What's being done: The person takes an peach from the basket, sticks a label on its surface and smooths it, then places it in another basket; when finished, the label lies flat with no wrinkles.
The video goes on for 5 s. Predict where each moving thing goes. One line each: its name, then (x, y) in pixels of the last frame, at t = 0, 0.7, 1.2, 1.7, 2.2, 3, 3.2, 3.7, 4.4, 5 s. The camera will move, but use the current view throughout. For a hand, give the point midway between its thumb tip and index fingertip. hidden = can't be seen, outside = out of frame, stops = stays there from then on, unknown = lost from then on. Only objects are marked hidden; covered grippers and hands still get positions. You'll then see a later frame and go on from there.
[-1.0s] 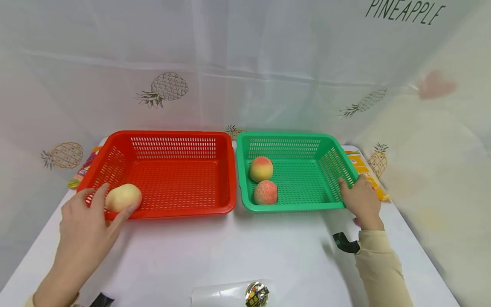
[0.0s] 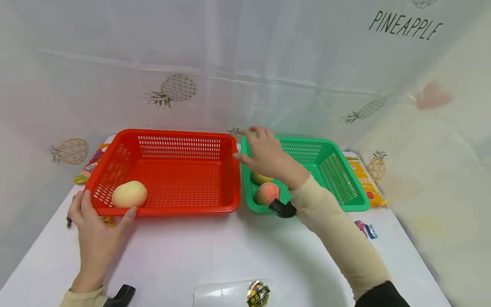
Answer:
pale yellow and pink peach: (130, 194) (127, 194) (125, 194) (133, 182) (199, 158) (240, 241) (239, 242) (241, 242) stops
round black and gold label: (259, 294) (259, 294) (259, 294) (259, 294) (259, 294) (259, 294) (259, 294) (259, 294) (259, 294) (251, 271)
glossy white label backing sheet: (234, 295) (234, 295) (234, 295) (234, 295) (234, 295) (234, 295) (234, 295) (234, 295) (239, 295) (238, 281)
left hand: (108, 201) (105, 199) (105, 198) (106, 199) (105, 201) (106, 200) (106, 201) (104, 202) (239, 298) (237, 287)
right hand: (239, 144) (114, 191) (116, 199) (120, 184) (195, 164) (235, 246) (236, 245) (237, 244) (267, 251) (270, 232)

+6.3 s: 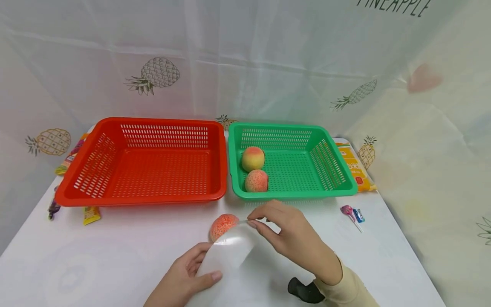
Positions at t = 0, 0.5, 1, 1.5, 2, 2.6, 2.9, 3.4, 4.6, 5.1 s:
pale yellow and pink peach: (226, 229) (226, 229) (226, 229) (226, 227) (228, 233) (223, 231) (221, 232) (220, 239) (216, 230) (219, 228)
round black and gold label: (245, 222) (271, 213) (266, 205) (251, 201) (243, 212) (234, 222) (233, 225) (233, 230) (231, 226) (229, 227)
glossy white label backing sheet: (225, 260) (227, 292) (223, 285) stops
left hand: (220, 267) (226, 298) (226, 241) (233, 232) (235, 235) (231, 234) (229, 234) (228, 239) (219, 229) (219, 227)
right hand: (250, 228) (256, 219) (257, 211) (255, 207) (251, 219) (238, 235) (231, 246) (227, 256) (224, 221) (236, 217)

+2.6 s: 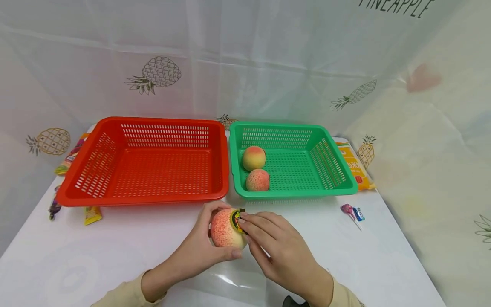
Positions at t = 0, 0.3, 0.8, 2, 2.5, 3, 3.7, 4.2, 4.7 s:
pale yellow and pink peach: (229, 229) (228, 231) (228, 238) (223, 229) (225, 227) (224, 232) (228, 225) (247, 184) hidden
round black and gold label: (238, 221) (237, 224) (238, 229) (234, 225) (232, 226) (231, 232) (233, 222) (258, 183) hidden
left hand: (235, 233) (233, 233) (232, 237) (223, 228) (222, 226) (223, 225) (227, 219) (256, 186) unknown
right hand: (242, 234) (236, 245) (232, 254) (228, 220) (239, 216) (232, 221) (278, 192) (352, 169) unknown

